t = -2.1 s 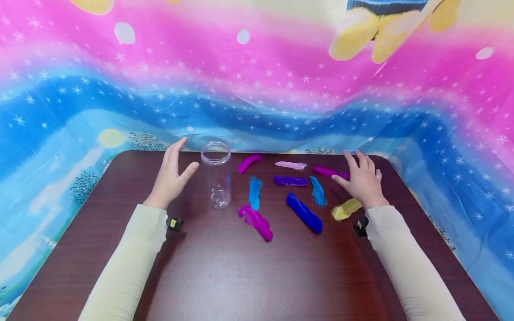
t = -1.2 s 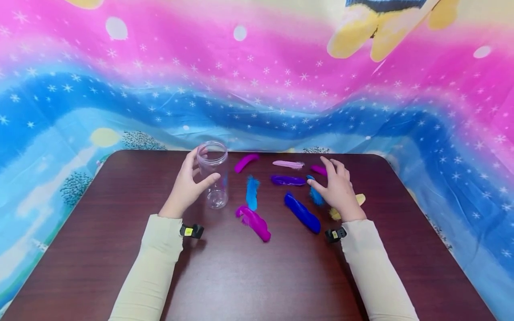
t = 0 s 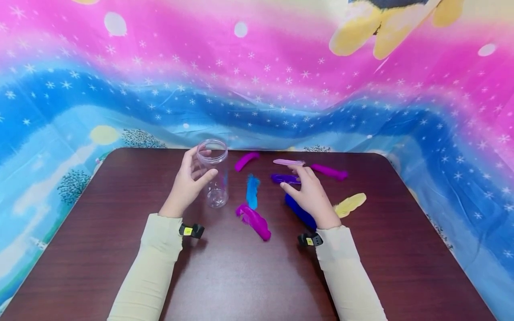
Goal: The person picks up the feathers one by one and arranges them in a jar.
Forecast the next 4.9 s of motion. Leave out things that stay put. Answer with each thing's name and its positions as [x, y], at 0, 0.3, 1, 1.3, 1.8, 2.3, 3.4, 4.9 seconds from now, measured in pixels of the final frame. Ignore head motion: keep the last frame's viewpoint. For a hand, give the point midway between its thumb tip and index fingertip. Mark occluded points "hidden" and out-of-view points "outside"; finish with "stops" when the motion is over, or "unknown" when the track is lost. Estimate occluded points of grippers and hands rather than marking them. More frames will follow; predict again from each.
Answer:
magenta feather: [254, 221] [254, 221] [254, 221] [254, 221] [254, 221] [253, 221] [250, 218] [253, 209]
right hand: [288, 176] [281, 181] [270, 202] [268, 209] [263, 219] [264, 225] [262, 218] [262, 202]

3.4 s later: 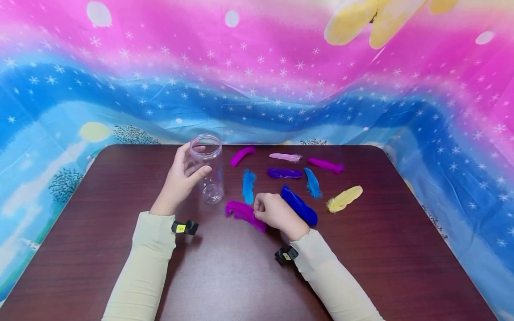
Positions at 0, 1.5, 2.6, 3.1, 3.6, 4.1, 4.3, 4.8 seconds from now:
magenta feather: [246, 214] [248, 205] [247, 192] [248, 184] [249, 176] [251, 167] [251, 163] [251, 154]
right hand: [258, 214] [257, 198] [261, 188] [263, 183] [266, 173] [268, 164] [269, 160] [271, 151]

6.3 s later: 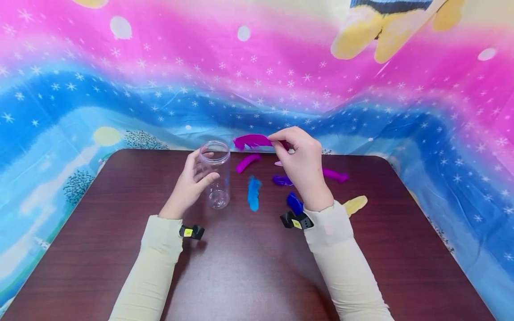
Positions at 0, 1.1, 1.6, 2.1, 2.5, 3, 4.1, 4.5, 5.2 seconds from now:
magenta feather: [253, 140] [226, 135] [219, 142] [216, 145] [215, 147] [213, 187] stops
right hand: [272, 137] [246, 132] [235, 136] [229, 138] [225, 141] [223, 146] [237, 155] [244, 159] [252, 169]

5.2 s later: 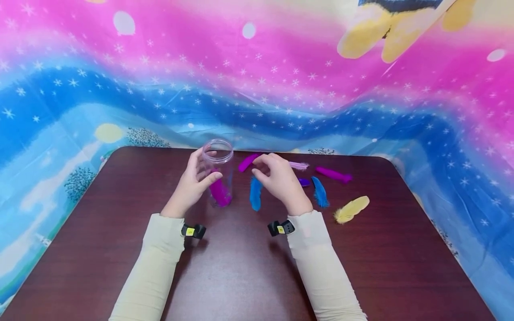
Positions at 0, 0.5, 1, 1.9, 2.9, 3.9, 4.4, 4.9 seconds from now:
right hand: [255, 169] [259, 175] [258, 182] [262, 191] stops

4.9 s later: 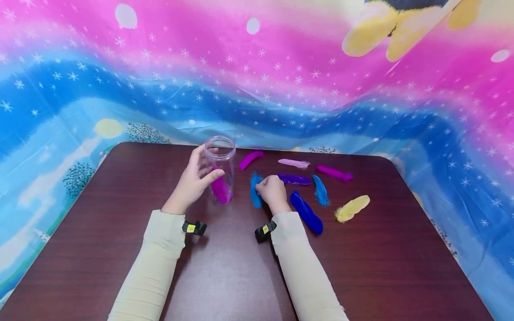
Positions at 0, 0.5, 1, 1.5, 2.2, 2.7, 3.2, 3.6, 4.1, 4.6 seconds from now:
light blue feather: [255, 190] [256, 190] [259, 187] [258, 184] [260, 181] [261, 176] [260, 171] [257, 168] [256, 163] [258, 149]
right hand: [262, 191] [262, 185] [263, 183] [263, 175] [264, 174] [264, 170] [264, 165] [262, 162] [261, 156] [263, 145]

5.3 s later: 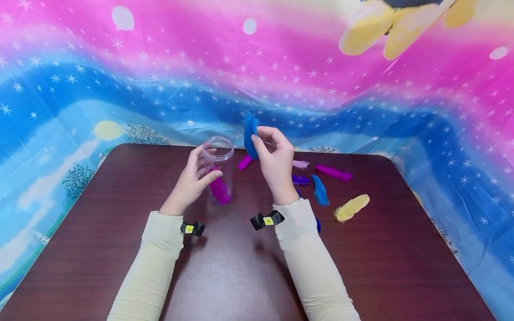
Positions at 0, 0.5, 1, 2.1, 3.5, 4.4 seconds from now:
light blue feather: [251, 136] [241, 127] [236, 122] [221, 132] [223, 179] [223, 179]
right hand: [256, 131] [248, 124] [243, 118] [229, 129] [244, 136] [259, 155]

